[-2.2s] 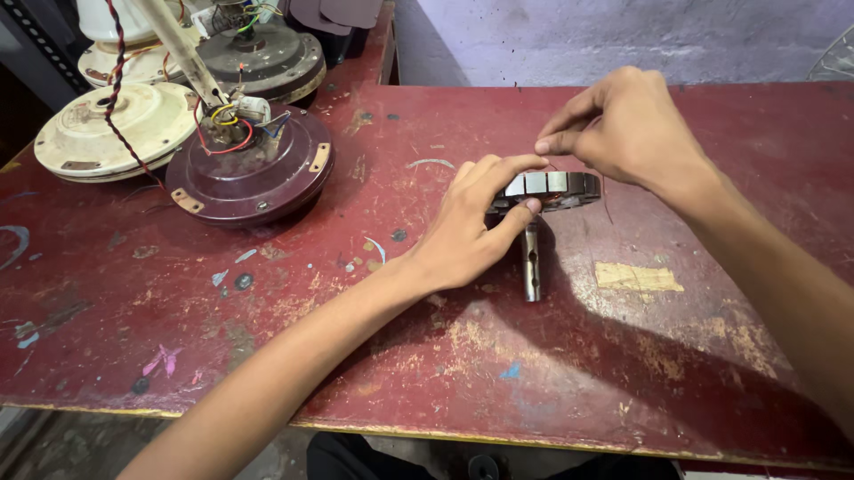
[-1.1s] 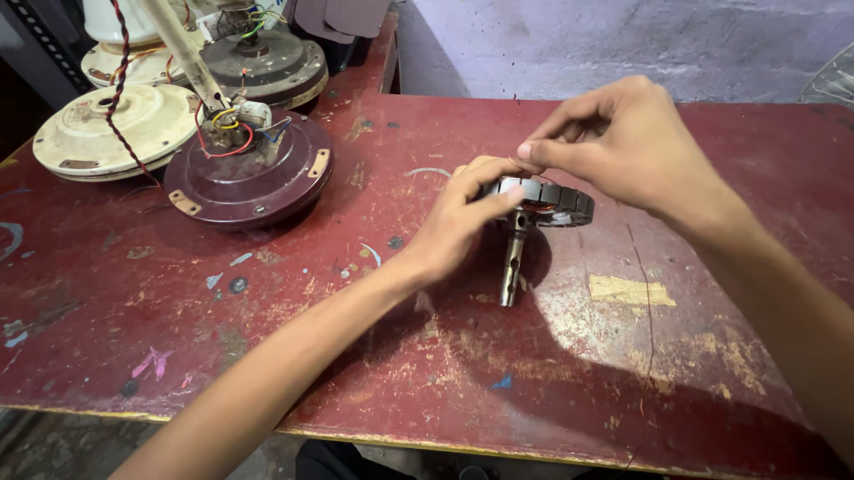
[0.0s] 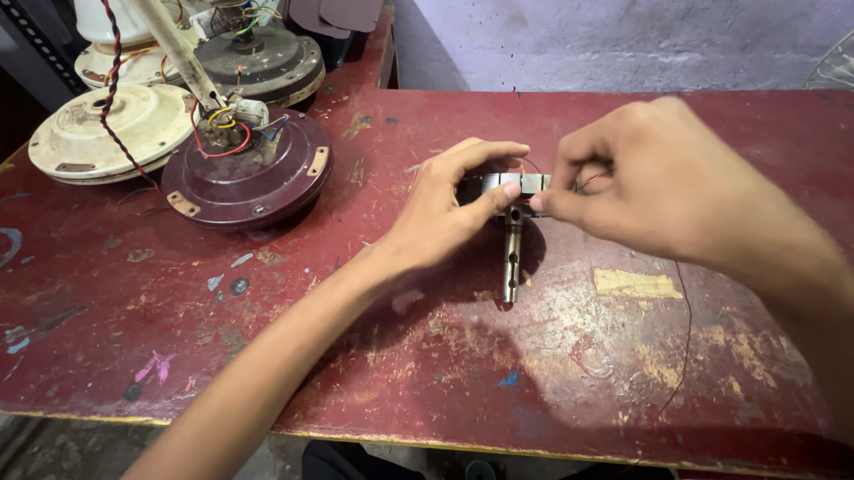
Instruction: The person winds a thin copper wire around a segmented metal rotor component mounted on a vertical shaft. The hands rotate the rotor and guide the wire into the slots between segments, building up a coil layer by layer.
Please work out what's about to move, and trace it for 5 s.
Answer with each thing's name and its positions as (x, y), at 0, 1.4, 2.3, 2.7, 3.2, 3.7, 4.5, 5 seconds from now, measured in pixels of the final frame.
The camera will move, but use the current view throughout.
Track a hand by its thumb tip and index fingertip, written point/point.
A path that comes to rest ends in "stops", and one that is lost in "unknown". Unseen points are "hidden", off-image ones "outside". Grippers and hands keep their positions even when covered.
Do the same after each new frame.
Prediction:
thin copper wire: (683, 287) hidden (581, 207) (555, 155) (537, 158) (526, 164) (530, 163) (636, 264)
left hand: (516, 189)/(522, 151) (505, 183)/(514, 166) (521, 196)/(513, 161) (526, 193)/(510, 166) (527, 197)/(510, 168) (525, 197)/(511, 170) (528, 201)/(515, 167) (528, 201)/(530, 154)
right hand: (544, 209)/(580, 205) (522, 223)/(539, 226) (566, 236)/(583, 246) (567, 134)/(585, 114) (543, 136)/(553, 126) (529, 152)/(551, 140) (526, 161)/(539, 155) (534, 149)/(542, 153)

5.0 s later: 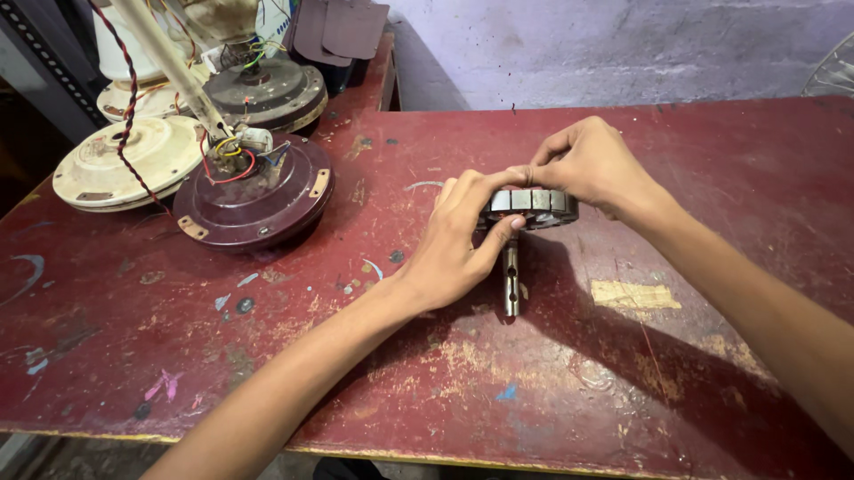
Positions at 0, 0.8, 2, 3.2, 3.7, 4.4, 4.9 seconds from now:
segmented metal rotor with shaft: (523, 209) (523, 214) (499, 209) (518, 210) stops
thin copper wire: (627, 280) (505, 170) (664, 340) (506, 221) (597, 293) stops
left hand: (518, 223)/(517, 180) (524, 223)/(498, 171) (505, 227)/(507, 191) (507, 229)/(510, 189) (510, 228)/(506, 184) stops
right hand: (524, 172)/(533, 176) (522, 165)/(522, 161) (501, 244)/(514, 233) (510, 276)/(531, 269) (538, 222)/(528, 156) (518, 232)/(524, 187) (515, 232)/(525, 189)

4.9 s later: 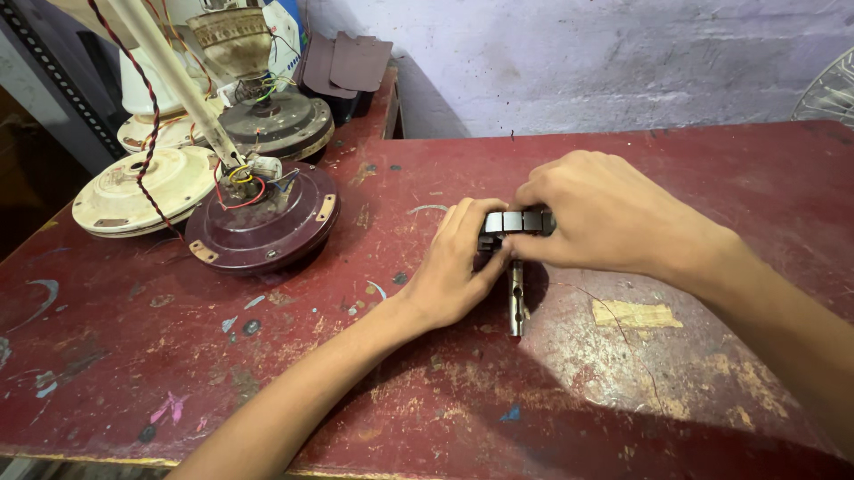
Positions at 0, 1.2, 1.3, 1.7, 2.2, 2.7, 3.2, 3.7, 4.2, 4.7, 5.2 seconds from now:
thin copper wire: (603, 305) (603, 305) (603, 305) (603, 305) (603, 305) (603, 305) (535, 259) (701, 312) (694, 337) (644, 325) (619, 289)
right hand: (517, 250)/(526, 210) (535, 243)/(529, 206) (536, 241)/(530, 208) (545, 239)/(539, 205) (536, 239)/(543, 217) (534, 276)/(571, 214) (548, 301)/(563, 299) (585, 226)/(596, 222) (571, 201)/(580, 188) (528, 193)/(540, 179) (518, 207)/(517, 214)

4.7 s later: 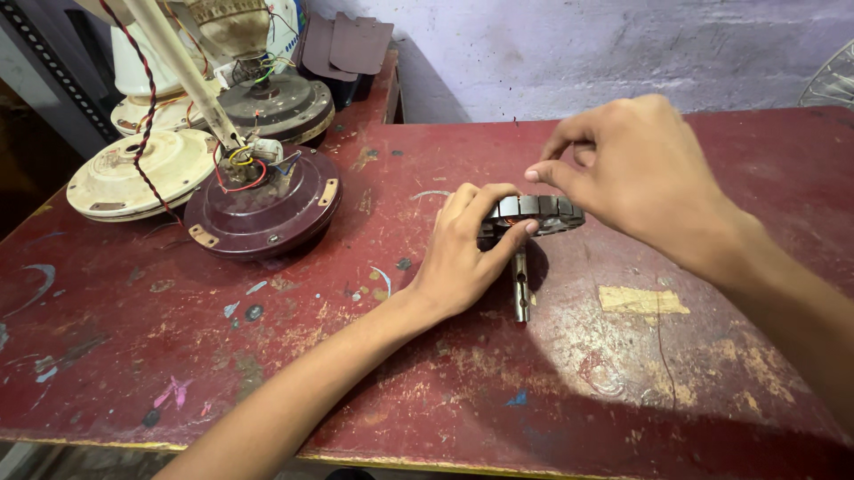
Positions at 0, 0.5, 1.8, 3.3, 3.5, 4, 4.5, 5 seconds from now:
segmented metal rotor with shaft: (531, 215) (533, 215) (510, 212) (533, 214) (534, 214) (530, 215) stops
thin copper wire: (658, 307) (628, 272) (644, 335) (534, 228) (535, 225) (538, 223) hidden hidden
left hand: (532, 226)/(515, 192) (525, 228)/(517, 193) (522, 231)/(511, 179) (522, 231)/(514, 194) (519, 230)/(518, 188) (525, 233)/(519, 195) (518, 231)/(517, 193) (514, 232)/(514, 195)
right hand: (541, 173)/(552, 158) (527, 189)/(526, 196) (527, 214)/(516, 193) (546, 298)/(545, 300) (543, 288)/(543, 292) (541, 238)/(538, 184) (530, 239)/(545, 191) (534, 237)/(549, 193)

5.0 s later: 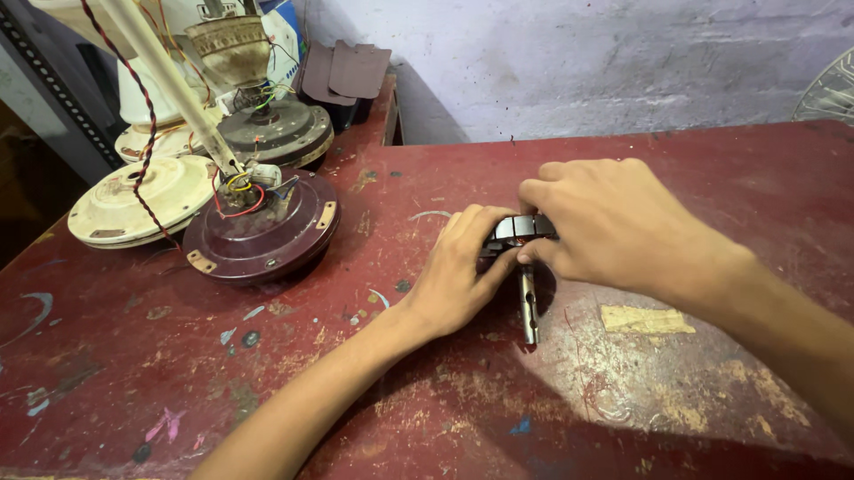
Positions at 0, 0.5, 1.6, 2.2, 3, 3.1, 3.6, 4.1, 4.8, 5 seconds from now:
thin copper wire: hidden hidden (521, 242) (522, 246) (540, 260) (536, 260) (546, 272) (561, 266) (656, 268) (658, 273)
right hand: (533, 259)/(547, 214) (547, 250)/(546, 218) (533, 248)/(551, 213) (533, 253)/(544, 213) (543, 349)/(581, 306) (547, 324)/(579, 312) (586, 282)/(581, 289) (604, 274)/(602, 272) (569, 186)/(584, 173) (583, 182)/(594, 174)

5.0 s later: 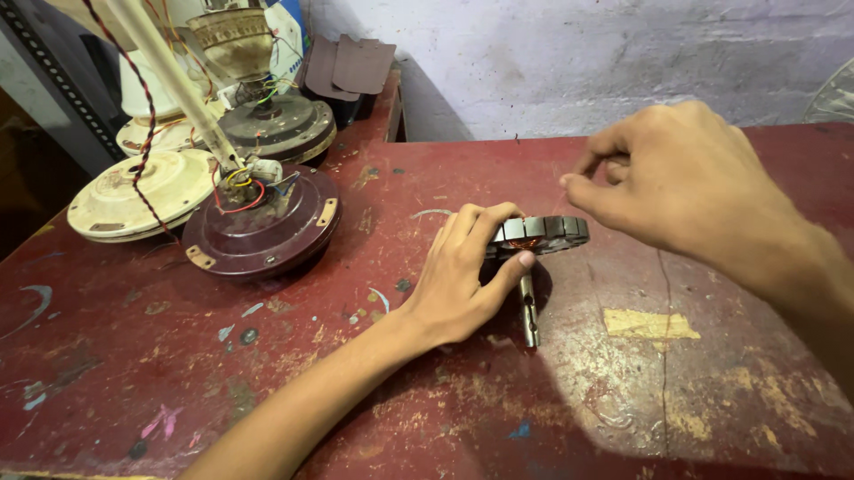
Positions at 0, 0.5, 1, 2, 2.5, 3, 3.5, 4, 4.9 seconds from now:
segmented metal rotor with shaft: (534, 236) (524, 239) (526, 244) (523, 239) (518, 241) (516, 238) (512, 239) (522, 230) (526, 238)
thin copper wire: (664, 280) (620, 289) (622, 305) (629, 303) (615, 299) (611, 350) (510, 253) (522, 271) (545, 303)
left hand: (528, 260)/(515, 212) (528, 251)/(509, 216) (533, 253)/(505, 219) (543, 258)/(511, 214) (549, 254)/(506, 222) (529, 255)/(507, 220) (511, 266)/(511, 223) (515, 251)/(517, 218) (517, 257)/(506, 219)
right hand: (587, 184)/(598, 175) (533, 198)/(537, 198) (525, 210)/(524, 217) (517, 200)/(528, 192) (512, 203)/(526, 203) (535, 245)/(514, 212) (540, 284)/(536, 279) (539, 294)/(534, 286) (515, 261)/(510, 210)

